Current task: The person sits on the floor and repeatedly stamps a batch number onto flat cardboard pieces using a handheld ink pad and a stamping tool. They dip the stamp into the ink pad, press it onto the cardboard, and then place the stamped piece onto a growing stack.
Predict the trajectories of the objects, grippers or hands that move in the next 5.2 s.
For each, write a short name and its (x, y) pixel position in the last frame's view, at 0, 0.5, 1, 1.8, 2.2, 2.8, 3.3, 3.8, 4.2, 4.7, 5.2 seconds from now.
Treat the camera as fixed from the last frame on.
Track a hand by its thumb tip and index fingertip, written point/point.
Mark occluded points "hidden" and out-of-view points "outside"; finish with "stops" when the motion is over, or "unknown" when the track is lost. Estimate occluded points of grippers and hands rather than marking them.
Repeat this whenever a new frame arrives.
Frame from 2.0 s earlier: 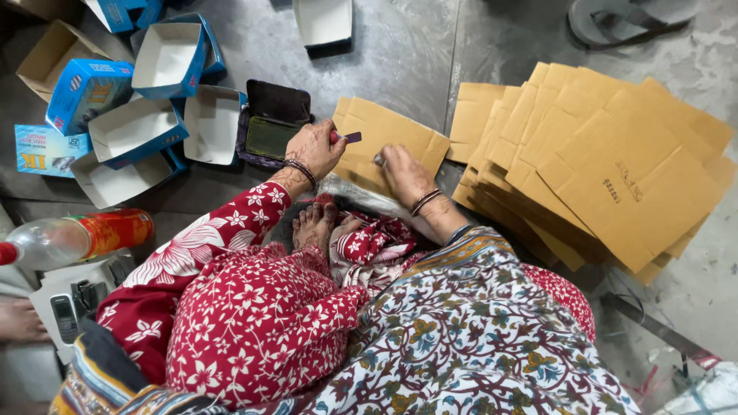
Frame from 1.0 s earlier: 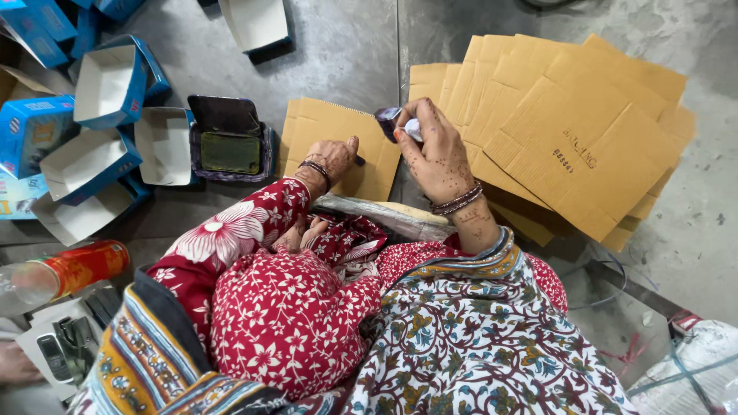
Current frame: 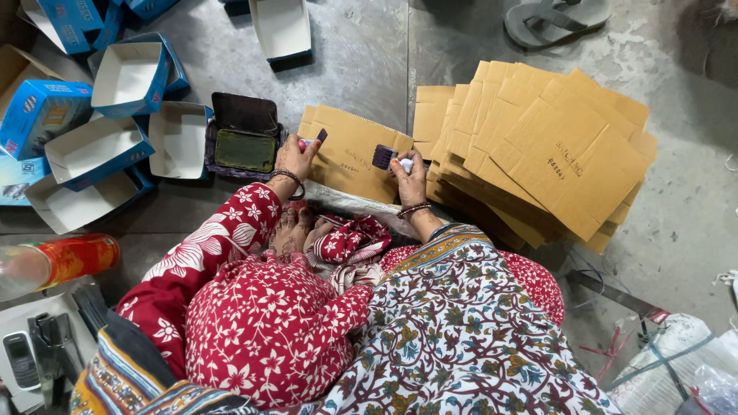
narrow rubber stamp with pink handle: (314, 139) (271, 102) (368, 96) (212, 141) (217, 152) hidden hidden (265, 136) (267, 134) (339, 167) (348, 179)
purple number stamp with white handle: (391, 160) (393, 137) (679, 126) (287, 162) (319, 160) (365, 158) (399, 167) (351, 169) (372, 183) (399, 200) (388, 207)
flat brown cardboard piece: (359, 156) (341, 126) (520, 121) stops
left hand: (323, 138)/(303, 139) (269, 87)/(271, 107) (366, 93)/(362, 103) (222, 135)/(211, 134) (222, 152)/(209, 146) (272, 152)/(267, 142) (266, 145)/(265, 140) (266, 137)/(252, 129) (268, 134)/(256, 128) (335, 160)/(330, 152) (339, 175)/(337, 172)
right hand: (388, 146)/(396, 144) (397, 137)/(403, 135) (670, 126)/(695, 131) (287, 166)/(284, 156) (254, 161)/(241, 152) (362, 156)/(369, 150) (399, 171)/(405, 164) (357, 173)/(354, 166) (350, 174)/(345, 164) (401, 204)/(404, 191) (393, 212)/(393, 201)

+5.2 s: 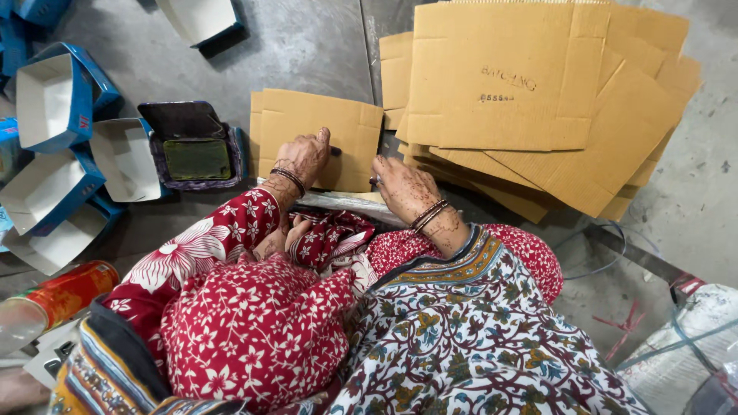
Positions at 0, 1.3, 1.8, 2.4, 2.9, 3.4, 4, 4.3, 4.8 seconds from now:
narrow rubber stamp with pink handle: (332, 150) (271, 119) (230, 93) (364, 37) (326, 131) (339, 144) (273, 116) (265, 130) (258, 121)
purple number stamp with white handle: (375, 181) (360, 132) (345, 127) (718, 58) (530, 86) (428, 119) (348, 134) (321, 145) (316, 140)
flat brown cardboard piece: (319, 141) (321, 136) (295, 110) (547, 86) stops
left hand: (322, 148)/(319, 144) (274, 109)/(261, 125) (218, 75)/(227, 106) (346, 30)/(355, 52) (329, 138)/(308, 129) (323, 147)/(322, 139) (279, 119)/(259, 118) (269, 135)/(248, 136) (263, 125)/(243, 129)
right hand: (381, 185)/(379, 172) (354, 124)/(363, 119) (347, 130)/(354, 122) (712, 60)/(728, 69) (533, 97)/(550, 97) (434, 130)/(451, 123) (353, 144)/(352, 129) (330, 153)/(326, 143) (322, 142)/(315, 130)

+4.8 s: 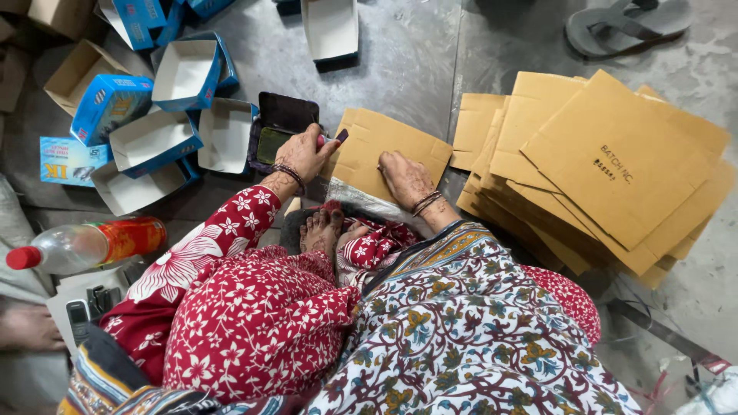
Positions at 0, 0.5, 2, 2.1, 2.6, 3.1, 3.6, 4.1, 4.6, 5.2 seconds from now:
narrow rubber stamp with pink handle: (333, 138) (359, 145) (387, 157) (386, 160) (390, 177) (392, 162) (345, 136) (340, 141) (354, 137) (356, 137)
purple number stamp with white handle: (381, 166) (433, 164) (693, 154) (672, 150) (676, 155) (483, 162) (385, 178) (373, 176) (428, 160) (434, 160)
flat brown cardboard piece: (390, 159) (395, 159) (573, 147) stops
left hand: (338, 142)/(317, 142) (368, 139)/(348, 147) (385, 164)/(372, 149) (378, 162)/(370, 153) (377, 180)/(376, 172) (391, 164)/(381, 151) (350, 143)/(331, 139) (345, 148)/(328, 146) (362, 137)/(345, 132) (362, 137)/(346, 136)
right hand: (385, 169)/(383, 157) (431, 150)/(439, 150) (690, 162)/(715, 169) (669, 158)/(690, 165) (676, 156)/(693, 165) (483, 171)/(494, 164) (390, 189)/(387, 176) (380, 184)/(375, 176) (427, 149)/(435, 147) (432, 145)/(442, 144)

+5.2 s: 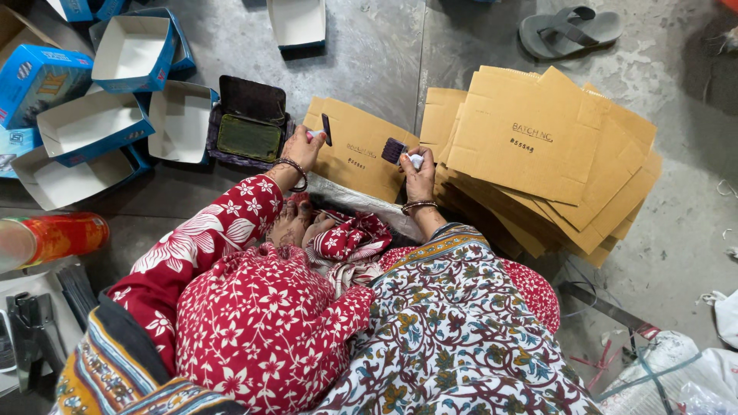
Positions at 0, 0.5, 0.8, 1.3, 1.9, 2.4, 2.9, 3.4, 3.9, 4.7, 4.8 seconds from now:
narrow rubber stamp with pink handle: (321, 131) (297, 99) (318, 51) (361, 153) (362, 169) (331, 113) (309, 129) (321, 131) stops
purple number stamp with white handle: (400, 153) (392, 148) (454, 124) (616, 150) (596, 142) (399, 151) (352, 168) (389, 147) (395, 154) stops
flat brown cardboard piece: (362, 149) (350, 127) (393, 90) (548, 149) stops
left hand: (327, 131)/(310, 131) (302, 89)/(288, 95) (314, 49)/(317, 62) (353, 153)/(348, 146) (352, 167)/(350, 161) (331, 123)/(315, 116) (309, 137)/(294, 131) (326, 133)/(311, 131) stops
right hand: (398, 138)/(407, 137) (392, 140)/(401, 138) (459, 131)/(472, 126) (617, 156)/(638, 158) (597, 151)/(620, 149) (400, 157)/(406, 148) (358, 180)/(354, 171) (384, 139)/(394, 136) (392, 143)/(400, 141) stops

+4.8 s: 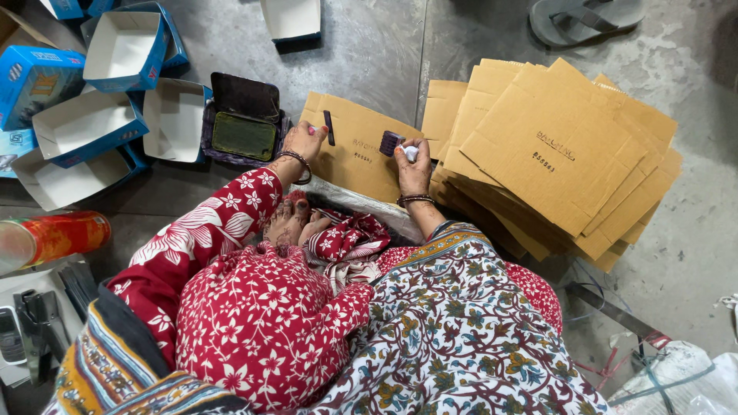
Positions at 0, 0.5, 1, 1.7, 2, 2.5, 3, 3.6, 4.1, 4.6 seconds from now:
narrow rubber stamp with pink handle: (323, 129) (283, 80) (465, 84) (314, 127) (296, 131) (312, 126) (351, 148) (360, 168) (316, 113) (318, 141)
purple number stamp with white handle: (398, 146) (396, 124) (716, 150) (351, 166) (358, 168) (384, 177) (412, 187) (384, 201) (385, 172) (389, 169)
flat brown cardboard piece: (362, 148) (349, 108) (603, 163) stops
left hand: (330, 124)/(312, 126) (284, 70)/(275, 81) (454, 82)/(442, 93) (313, 134)/(299, 130) (295, 137)/(278, 132) (311, 133)/(296, 126) (344, 155)/(337, 142) (347, 172)/(351, 165) (326, 112)/(308, 106) (325, 140)/(309, 138)
right hand: (394, 135)/(403, 134) (396, 123)/(407, 120) (723, 163)/(731, 155) (355, 170)/(355, 167) (366, 175)/(362, 169) (356, 169)/(350, 159) (412, 193)/(416, 182) (387, 206)/(388, 194) (380, 168)/(387, 161) (382, 163)/(390, 156)

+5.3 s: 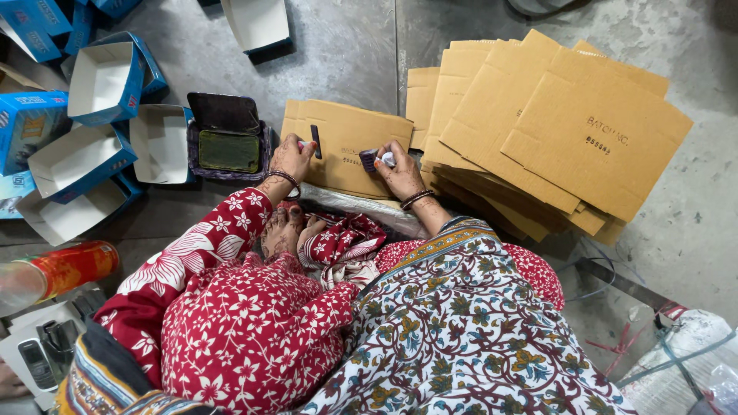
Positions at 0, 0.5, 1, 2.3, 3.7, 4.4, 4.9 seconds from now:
narrow rubber stamp with pink handle: (310, 143) (276, 119) (428, 67) (256, 145) (208, 133) (273, 115) (273, 130)
purple number stamp with white handle: (376, 160) (357, 146) (595, 121) (439, 141) hidden (362, 144) (348, 152)
flat brown cardboard piece: (352, 149) (334, 119) (540, 100) (580, 139) stops
left hand: (316, 141)/(301, 141) (277, 111)/(267, 123) (421, 64)/(420, 73) (245, 154)/(243, 146) (208, 142)/(193, 135) (270, 125)/(257, 115) (269, 139)/(257, 130)
right hand: (370, 156)/(378, 147) (360, 154)/(366, 145) (599, 128)/(623, 130) (441, 147)/(452, 142) (240, 159)/(227, 148) (363, 147)/(363, 136) (354, 155)/(349, 148)

